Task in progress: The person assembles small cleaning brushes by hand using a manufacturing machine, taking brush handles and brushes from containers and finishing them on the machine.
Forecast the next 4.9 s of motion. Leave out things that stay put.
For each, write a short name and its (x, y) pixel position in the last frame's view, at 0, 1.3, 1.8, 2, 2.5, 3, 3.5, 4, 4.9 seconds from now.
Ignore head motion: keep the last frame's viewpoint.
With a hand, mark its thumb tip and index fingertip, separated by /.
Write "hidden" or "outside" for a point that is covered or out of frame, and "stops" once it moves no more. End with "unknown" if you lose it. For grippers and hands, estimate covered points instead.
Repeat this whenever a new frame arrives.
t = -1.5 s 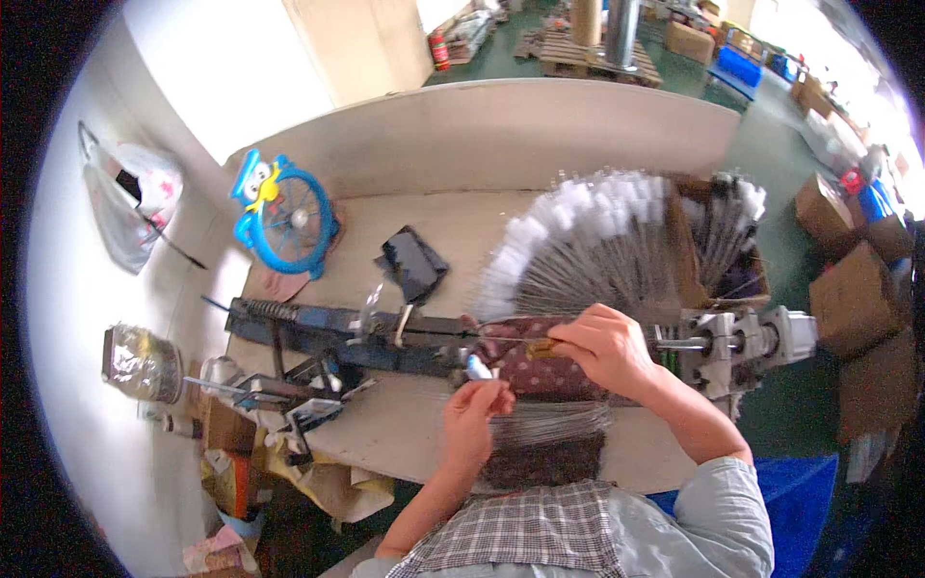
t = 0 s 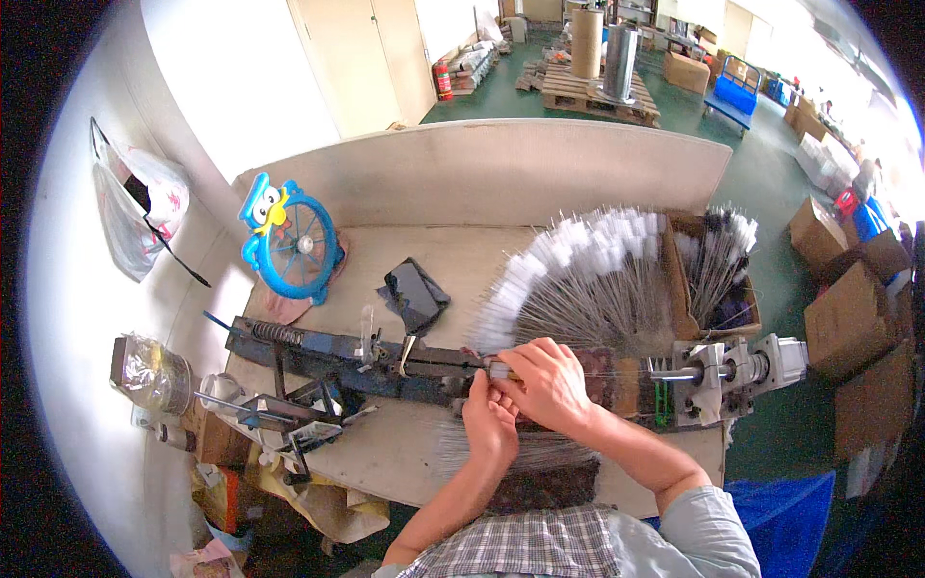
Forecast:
white-bristled wire brush: (500, 370) (505, 369) (511, 370) (507, 368) (505, 370) (510, 369) (512, 376) (538, 365) (538, 365)
white-wrapped machine lever: hidden hidden hidden hidden hidden hidden hidden (495, 406) (419, 400)
left hand: (474, 372)/(498, 367) (494, 376)/(499, 372) (494, 378)/(502, 374) (498, 377)/(501, 373) (498, 374)/(501, 371) (503, 373)/(504, 365) (462, 378)/(498, 368) (449, 419)/(455, 409) (434, 428)/(447, 421)
right hand: (505, 385)/(509, 359) (522, 386)/(517, 367) (517, 381)/(516, 358) (523, 383)/(522, 363) (520, 384)/(515, 367) (521, 381)/(519, 358) (539, 390)/(542, 377) (580, 407)/(579, 394) (596, 430)/(596, 423)

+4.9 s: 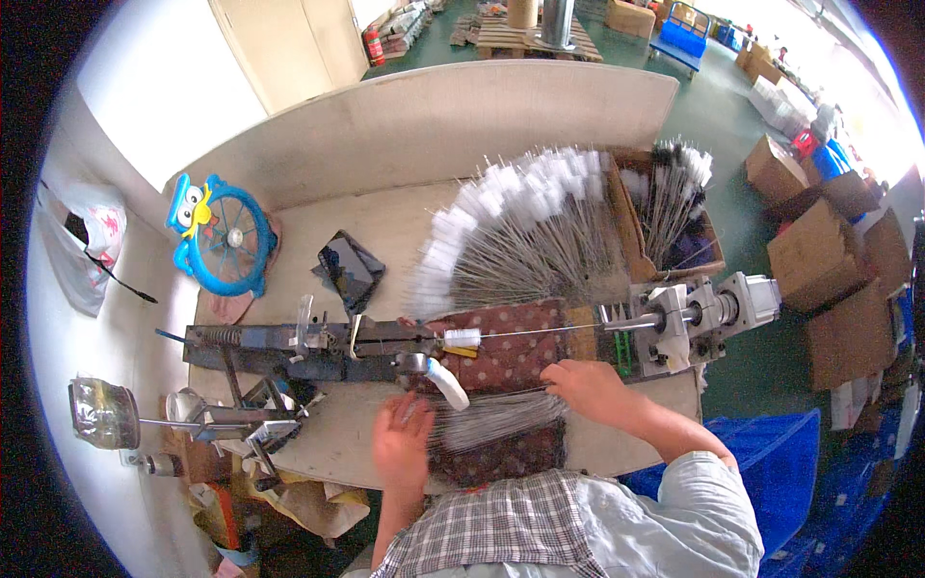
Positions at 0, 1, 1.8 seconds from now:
white-bristled wire brush: (464, 338) (451, 238) hidden
thin metal wire stem: hidden (554, 322) (523, 337)
left hand: (383, 411)/(396, 401) (540, 333)/(537, 323) (361, 390)/(389, 394)
right hand: (553, 389)/(552, 381) (602, 303)/(589, 290) (429, 345)/(430, 345)

